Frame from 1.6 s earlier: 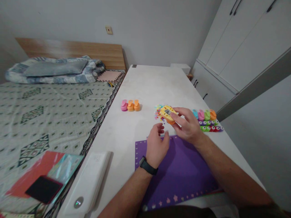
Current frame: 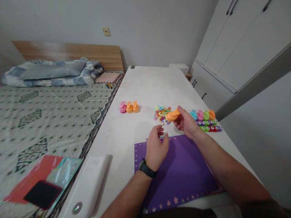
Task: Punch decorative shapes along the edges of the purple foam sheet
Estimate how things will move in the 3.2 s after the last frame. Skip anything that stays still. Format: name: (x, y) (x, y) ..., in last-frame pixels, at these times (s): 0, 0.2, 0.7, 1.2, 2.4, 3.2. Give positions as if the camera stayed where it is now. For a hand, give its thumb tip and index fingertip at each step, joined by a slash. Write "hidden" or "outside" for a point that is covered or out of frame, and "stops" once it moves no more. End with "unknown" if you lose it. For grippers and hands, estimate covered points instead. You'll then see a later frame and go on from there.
right hand: (178, 107)/(173, 117) (179, 106)/(175, 118) (178, 110)/(178, 116) stops

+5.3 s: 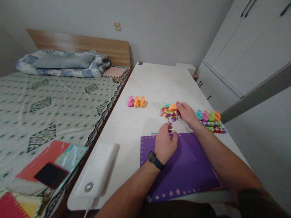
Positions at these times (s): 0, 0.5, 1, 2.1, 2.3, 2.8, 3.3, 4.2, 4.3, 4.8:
orange craft punch: (173, 108) (151, 103) (149, 104) stops
orange craft punch: (217, 116) (217, 116) (217, 116) (217, 116) (217, 116) (217, 116) (220, 118) (192, 126) (191, 126) (193, 127)
left hand: (175, 132)/(173, 125) (174, 132)/(172, 124) (174, 133)/(172, 124) (174, 133)/(172, 125) (174, 132)/(172, 124) (176, 132)/(174, 124) (174, 131)/(173, 125) (170, 142)/(168, 136) (170, 142)/(168, 136) (172, 136)/(170, 138)
right hand: (177, 102)/(176, 108) (149, 101)/(152, 104) (149, 101)/(152, 104) (153, 98)/(152, 96) (164, 100)/(163, 97) (217, 107)/(218, 106) (216, 113)/(218, 115) (191, 123)/(189, 118) (191, 124)/(188, 119) (191, 127)/(189, 120)

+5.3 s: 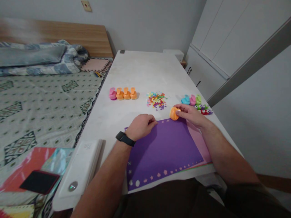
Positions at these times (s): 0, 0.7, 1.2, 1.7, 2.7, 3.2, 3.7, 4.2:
orange craft punch: (174, 114) (172, 119) (172, 120) (172, 120) (174, 112) (175, 109) (173, 114) (168, 111)
left hand: (157, 122)/(154, 125) (156, 123)/(153, 125) (156, 123)/(153, 126) (156, 124)/(153, 126) (156, 124)/(154, 127) (156, 126)/(154, 129) (157, 129)/(156, 132) (157, 128)/(155, 131)
right hand: (175, 112)/(173, 109) (172, 119)/(169, 114) (171, 120)/(170, 116) (171, 120)/(170, 116) (174, 110)/(173, 107) (177, 106)/(176, 104) (175, 108)/(173, 112) (169, 106)/(167, 109)

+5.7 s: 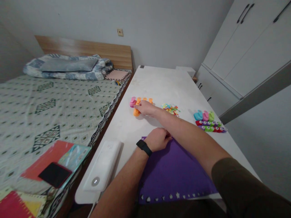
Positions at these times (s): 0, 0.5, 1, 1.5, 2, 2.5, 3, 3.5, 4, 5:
orange craft punch: (137, 110) (130, 111) stops
lime green craft punch: (211, 116) (211, 116) (211, 116) (211, 116) (212, 117) (216, 108) (195, 130) (195, 129) (194, 130) (192, 133)
right hand: (132, 106)/(138, 111) (129, 107)/(132, 110) (134, 107)/(138, 111) (192, 101)/(193, 101) (209, 113)/(210, 114) (214, 108)/(218, 105) (195, 128)/(190, 123) (196, 128)/(191, 123) (196, 129)/(191, 123) (193, 133)/(188, 128)

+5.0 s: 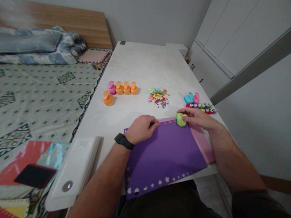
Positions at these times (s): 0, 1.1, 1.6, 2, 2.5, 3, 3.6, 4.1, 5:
lime green craft punch: (181, 119) (181, 121) (181, 121) (181, 121) (181, 121) (180, 121) (185, 109) (184, 108) (187, 106)
purple foam sheet: (163, 153) (163, 154) (163, 154) (163, 154) (163, 154) (163, 155) (164, 154) (164, 158) (165, 162)
left hand: (158, 124)/(156, 127) (159, 124)/(156, 127) (159, 125)/(156, 127) (159, 125)/(156, 127) (159, 125)/(156, 127) (159, 125)/(156, 128) (159, 125)/(156, 128) (160, 130)/(161, 131) (162, 134)/(162, 135)
right hand: (182, 118)/(177, 114) (180, 118)/(178, 114) (180, 119)/(177, 114) (179, 119)/(177, 115) (178, 119)/(177, 115) (179, 118)/(177, 114) (188, 105)/(186, 102) (188, 104)/(186, 101) (193, 100)/(188, 101)

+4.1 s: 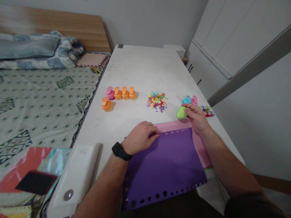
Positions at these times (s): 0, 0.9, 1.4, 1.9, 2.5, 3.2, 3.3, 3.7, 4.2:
lime green craft punch: (181, 113) (184, 111) (182, 111) (176, 103) (172, 97) (170, 99) (170, 99) (172, 104) (171, 100)
right hand: (185, 109)/(183, 105) (190, 105)/(186, 106) (188, 105)/(183, 106) (177, 100)/(179, 98) (169, 98)/(172, 93) (169, 98)/(171, 95) (169, 98)/(172, 94) (169, 99)/(172, 101) (172, 94)/(172, 97)

